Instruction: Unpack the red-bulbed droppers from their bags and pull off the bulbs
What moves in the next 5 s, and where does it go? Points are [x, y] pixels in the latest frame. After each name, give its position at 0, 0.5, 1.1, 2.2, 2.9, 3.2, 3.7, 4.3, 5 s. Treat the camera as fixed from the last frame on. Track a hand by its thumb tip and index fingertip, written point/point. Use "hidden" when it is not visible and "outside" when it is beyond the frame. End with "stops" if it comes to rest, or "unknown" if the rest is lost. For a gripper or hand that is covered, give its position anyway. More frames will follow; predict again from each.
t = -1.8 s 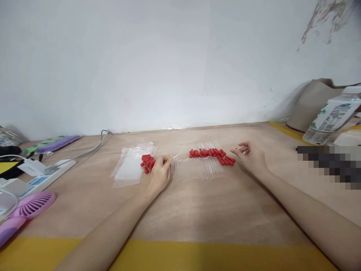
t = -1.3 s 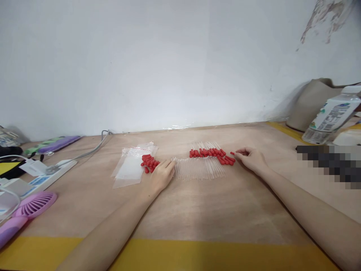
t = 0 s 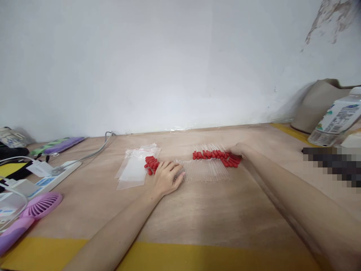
clear dropper tube: hidden [210, 150] [198, 178] [184, 164] [179, 163] hidden hidden hidden hidden
red rubber bulb: hidden [220, 154] [207, 178] [225, 160] [234, 154] [232, 158] hidden hidden hidden
clear dropper tube: hidden hidden hidden hidden hidden hidden hidden [212, 147] [195, 177]
red rubber bulb: hidden hidden hidden hidden hidden hidden hidden [221, 149] [207, 177]
left hand: [183, 173]/[184, 168] [184, 172]/[186, 160] [197, 181]/[202, 175] [180, 169]/[182, 167] [178, 168]/[182, 168] [184, 173]/[186, 171] [186, 183]/[188, 169] [184, 180]/[187, 170] [195, 180]/[199, 173]
right hand: [224, 152]/[229, 154] [220, 156]/[220, 153] [210, 179]/[205, 178] [227, 165]/[224, 162] [237, 154]/[238, 153] [234, 157]/[235, 157] [228, 154]/[226, 152] [222, 151]/[219, 150] [215, 177]/[208, 175]

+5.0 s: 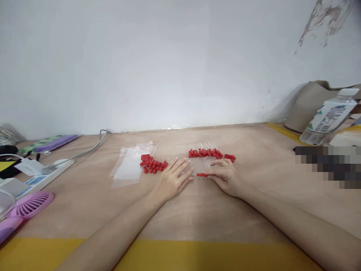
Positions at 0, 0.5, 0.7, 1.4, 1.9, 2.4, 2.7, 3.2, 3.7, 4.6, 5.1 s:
clear dropper tube: [191, 175] [192, 178] [192, 179] [193, 179] [172, 158] [171, 161] [172, 163] hidden hidden hidden hidden
red rubber bulb: [202, 175] [200, 179] [200, 180] [202, 180] [230, 150] [228, 154] [228, 156] hidden hidden hidden hidden
clear dropper tube: hidden hidden hidden hidden hidden hidden hidden hidden [212, 144] [192, 173] [193, 176]
red rubber bulb: hidden hidden hidden hidden hidden hidden hidden hidden [219, 148] [203, 174] [201, 177]
left hand: [190, 178]/[194, 171] [193, 179]/[194, 177] [192, 180]/[194, 180] [191, 181]/[193, 181] [166, 163]/[170, 159] [168, 164]/[173, 161] [173, 167]/[176, 165] [178, 174]/[179, 163] [168, 168]/[174, 159] [190, 175]/[193, 172] [191, 177]/[192, 176]
right hand: [210, 174]/[203, 173] [197, 179]/[194, 176] [198, 180]/[195, 180] [204, 180]/[199, 180] [231, 153]/[228, 151] [231, 157]/[232, 155] [228, 157]/[230, 159] [221, 152]/[222, 153] [217, 146]/[219, 151] [202, 176]/[199, 168] [200, 178]/[197, 177]

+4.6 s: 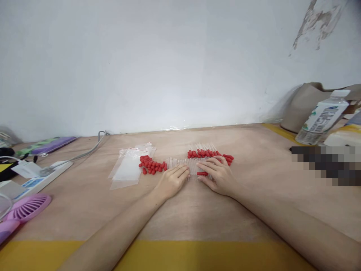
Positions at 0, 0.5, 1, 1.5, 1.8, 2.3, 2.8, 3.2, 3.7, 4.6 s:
clear dropper tube: [191, 174] [191, 177] [192, 177] [186, 171] [176, 159] [173, 162] hidden hidden hidden hidden
red rubber bulb: [202, 174] [200, 178] [201, 177] [212, 166] [229, 150] [226, 152] [225, 156] hidden hidden hidden
left hand: [189, 176]/[192, 173] [190, 178]/[191, 176] [189, 178]/[190, 178] [181, 174]/[183, 173] [171, 164]/[175, 159] [172, 166]/[177, 158] [182, 175]/[180, 160] [185, 182]/[186, 164] [183, 179]/[184, 168] [191, 181]/[195, 172]
right hand: [201, 176]/[197, 168] [198, 178]/[196, 178] [202, 177]/[198, 176] [211, 171]/[208, 170] [227, 151]/[226, 149] [228, 154]/[227, 152] [224, 157]/[226, 158] [221, 151]/[223, 152] unknown

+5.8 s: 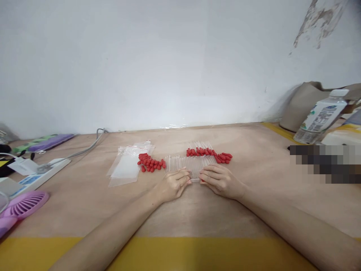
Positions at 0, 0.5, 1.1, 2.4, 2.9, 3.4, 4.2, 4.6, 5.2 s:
clear dropper tube: [193, 180] [179, 162] [172, 159] hidden hidden hidden hidden hidden hidden
red rubber bulb: [202, 181] [219, 158] [227, 149] hidden hidden hidden hidden hidden hidden
clear dropper tube: hidden hidden hidden [204, 146] [201, 144] [190, 174] [192, 177] [192, 177] [190, 173]
red rubber bulb: hidden hidden hidden [211, 150] [207, 149] [202, 172] [200, 178] [201, 177] [208, 173]
left hand: [190, 182]/[192, 182] [173, 167]/[177, 165] [169, 164]/[175, 162] [176, 181]/[178, 165] [174, 170]/[176, 158] [188, 176]/[189, 172] [190, 178]/[192, 177] [189, 178]/[191, 179] [182, 175]/[185, 173]
right hand: [203, 182]/[199, 179] [221, 162]/[217, 156] [231, 150]/[230, 148] [208, 149]/[213, 152] [209, 150]/[211, 152] [206, 172]/[205, 172] [198, 178]/[198, 178] [202, 177]/[199, 177] [210, 174]/[205, 172]

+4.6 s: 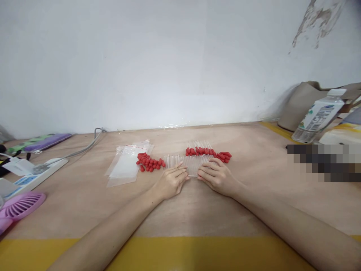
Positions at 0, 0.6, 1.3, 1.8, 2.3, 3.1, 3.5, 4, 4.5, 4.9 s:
clear dropper tube: [192, 176] [190, 172] [171, 158] hidden hidden hidden hidden hidden hidden hidden
red rubber bulb: [200, 177] [208, 173] [231, 146] [224, 151] hidden hidden hidden hidden hidden hidden
clear dropper tube: hidden hidden hidden hidden hidden [196, 141] [189, 171] [191, 177] [191, 179] [193, 180]
red rubber bulb: hidden hidden hidden hidden hidden [204, 145] [200, 171] [200, 175] [200, 179] [203, 180]
left hand: [188, 177]/[190, 178] [182, 175]/[185, 173] [168, 162]/[174, 158] [181, 171]/[182, 162] [182, 175]/[182, 161] [183, 177]/[185, 165] [183, 172]/[188, 162] [190, 178]/[192, 176] [189, 180]/[190, 181] [188, 181]/[191, 181]
right hand: [201, 177]/[199, 176] [209, 173]/[204, 171] [234, 148]/[231, 146] [226, 153]/[226, 149] [223, 151]/[223, 151] [204, 147]/[204, 147] [207, 172]/[202, 170] [196, 178]/[195, 176] [199, 180]/[198, 180] [203, 181]/[199, 180]

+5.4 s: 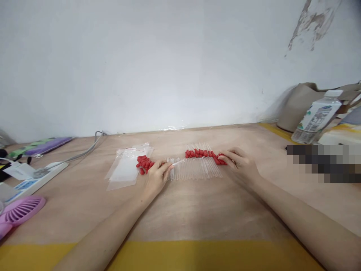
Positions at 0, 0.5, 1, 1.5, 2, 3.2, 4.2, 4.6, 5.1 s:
red rubber bulb: [222, 155] [233, 147] [224, 152] stops
clear dropper tube: hidden hidden hidden hidden hidden [190, 174] [191, 179] stops
red rubber bulb: hidden hidden hidden hidden hidden [202, 174] [199, 180] stops
left hand: [170, 167]/[173, 165] [170, 165]/[176, 160] [182, 174]/[181, 165] [180, 172]/[181, 166] [179, 170]/[180, 166] [185, 176]/[188, 171] [190, 182]/[192, 179] [189, 183]/[192, 182] [187, 183]/[191, 181]
right hand: [223, 157]/[221, 153] [236, 149]/[234, 147] [227, 151]/[226, 151] [228, 148]/[226, 151] [212, 149]/[214, 147] [210, 175]/[206, 173] [197, 182]/[194, 179] [198, 183]/[196, 183] [201, 183]/[198, 180]

